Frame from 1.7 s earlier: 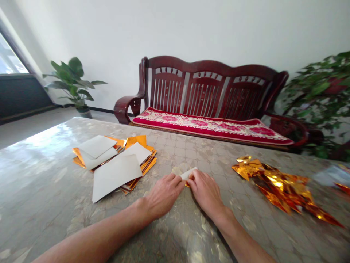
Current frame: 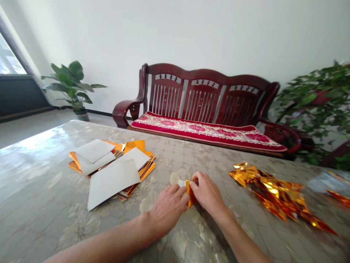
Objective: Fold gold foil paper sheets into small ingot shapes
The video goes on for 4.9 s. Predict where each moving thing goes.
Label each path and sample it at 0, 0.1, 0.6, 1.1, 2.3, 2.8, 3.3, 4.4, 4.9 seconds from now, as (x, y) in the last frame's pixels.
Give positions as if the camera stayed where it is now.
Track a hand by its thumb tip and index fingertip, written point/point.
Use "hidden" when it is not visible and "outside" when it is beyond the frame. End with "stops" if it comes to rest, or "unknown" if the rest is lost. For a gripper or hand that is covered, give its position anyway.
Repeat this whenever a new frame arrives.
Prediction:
gold foil paper sheet with white backing: (188, 191) (189, 191) (191, 196) (190, 195) (188, 203) (188, 203) (188, 204) (184, 187) (186, 191)
right hand: (194, 181)/(193, 181) (195, 181)/(193, 179) (195, 183)/(194, 185) (192, 185)/(190, 186) (189, 188)/(187, 191) (189, 189)/(186, 190) (189, 191)/(187, 194) (192, 195)/(187, 199) (192, 194)/(187, 199)

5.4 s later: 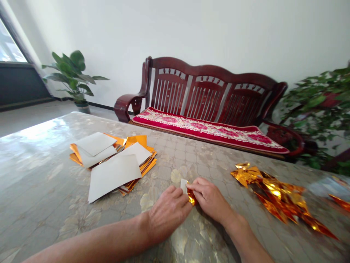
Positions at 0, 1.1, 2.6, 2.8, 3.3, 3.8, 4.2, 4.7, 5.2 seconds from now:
gold foil paper sheet with white backing: (189, 193) (186, 188) (184, 185) (184, 185) (183, 184) (184, 184) (186, 186) (184, 188) (184, 189)
left hand: (187, 210)/(187, 209) (189, 211)/(193, 200) (187, 205)/(186, 194) (188, 207)/(186, 194) (187, 205)/(189, 191) (189, 210)/(190, 193) (183, 198)/(190, 196) (177, 185)/(182, 175) (178, 186)/(175, 181)
right hand: (194, 189)/(186, 193) (193, 190)/(184, 185) (204, 187)/(192, 185) (204, 187)/(190, 185) (203, 190)/(190, 187) (207, 186)/(196, 183) (192, 183)/(187, 177) (194, 185)/(189, 180) (194, 186)/(188, 184)

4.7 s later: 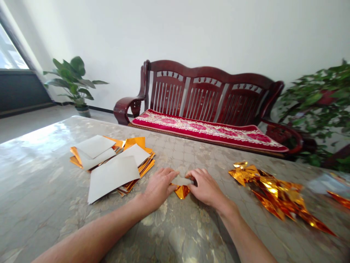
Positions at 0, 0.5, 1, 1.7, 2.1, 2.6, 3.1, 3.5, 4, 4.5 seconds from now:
gold foil paper sheet with white backing: (182, 188) (182, 189) (182, 191) (182, 193) (181, 193) (182, 199) (182, 190) (184, 191) (183, 189) (181, 188)
left hand: (175, 185)/(180, 175) (176, 186)/(173, 181) (176, 186)/(172, 189) (178, 194)/(172, 195) (176, 191)/(174, 183) (176, 195)/(173, 193) (181, 191)/(182, 190) (183, 192)/(184, 195) (180, 191)/(178, 193) (180, 191)/(181, 189)
right hand: (192, 184)/(187, 180) (192, 186)/(186, 184) (190, 185)/(185, 187) (189, 189)/(191, 196) (188, 191)/(191, 190) (189, 195)/(191, 195) (192, 187)/(193, 194) stops

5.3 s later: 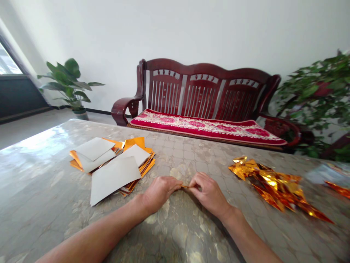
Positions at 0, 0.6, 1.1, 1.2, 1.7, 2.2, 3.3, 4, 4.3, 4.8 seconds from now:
gold foil paper sheet with white backing: (184, 187) (183, 186) (170, 184) (169, 186) (166, 191) (180, 181) (180, 187) stops
left hand: (181, 186)/(179, 193) (180, 184)/(182, 188) (178, 173)/(180, 164) (180, 176)/(183, 167) (182, 184)/(184, 185) (179, 176)/(181, 169) (180, 182)/(176, 186) (183, 181)/(184, 186) (187, 181)/(184, 189) (184, 180)/(182, 189)
right hand: (190, 187)/(193, 190) (188, 186)/(188, 194) (189, 183)/(182, 180) (188, 182)/(183, 174) (181, 183)/(181, 190) (191, 177)/(193, 185) (189, 181)/(190, 187) (195, 171)/(191, 175) (191, 174)/(186, 176) (187, 177)/(184, 179)

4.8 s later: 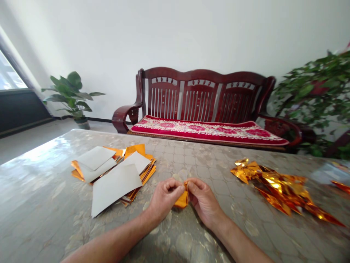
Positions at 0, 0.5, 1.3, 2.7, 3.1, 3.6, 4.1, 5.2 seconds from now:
gold foil paper sheet with white backing: (182, 197) (181, 198) (186, 185) (183, 185) (181, 184) (182, 187) (183, 188) (183, 190)
left hand: (185, 187)/(183, 196) (182, 186)/(184, 196) (173, 174)/(181, 178) (171, 180)/(176, 180) (172, 177)/(173, 189) (178, 182)/(173, 193) (176, 181)/(177, 181) (179, 183)/(179, 187)
right hand: (188, 183)/(185, 185) (185, 183)/(184, 186) (196, 174)/(196, 179) (191, 179)/(192, 180) (189, 180)/(191, 183) (185, 184)/(183, 183) stops

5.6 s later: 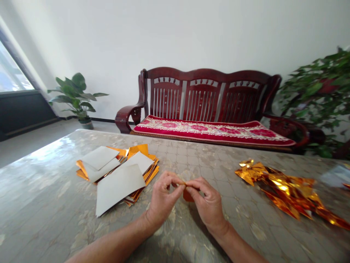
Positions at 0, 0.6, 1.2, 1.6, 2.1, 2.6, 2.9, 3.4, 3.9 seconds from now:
gold foil paper sheet with white backing: (188, 193) (188, 194) (188, 195) (188, 196) (189, 198) (189, 199) (188, 200) (185, 190) (185, 188)
left hand: (182, 184)/(182, 187) (181, 184)/(180, 185) (182, 184)/(184, 188) (182, 186)/(182, 191) (186, 181)/(181, 189) (188, 188)/(182, 189) (186, 188)/(181, 190) (179, 183)/(173, 184) (179, 182)/(172, 183)
right hand: (188, 186)/(185, 186) (189, 186)/(186, 187) (188, 186)/(186, 187) (189, 186)/(188, 192) (188, 186)/(189, 192) (188, 187)/(188, 193) (187, 188)/(187, 195) (203, 175)/(196, 175) (197, 189)/(196, 188)

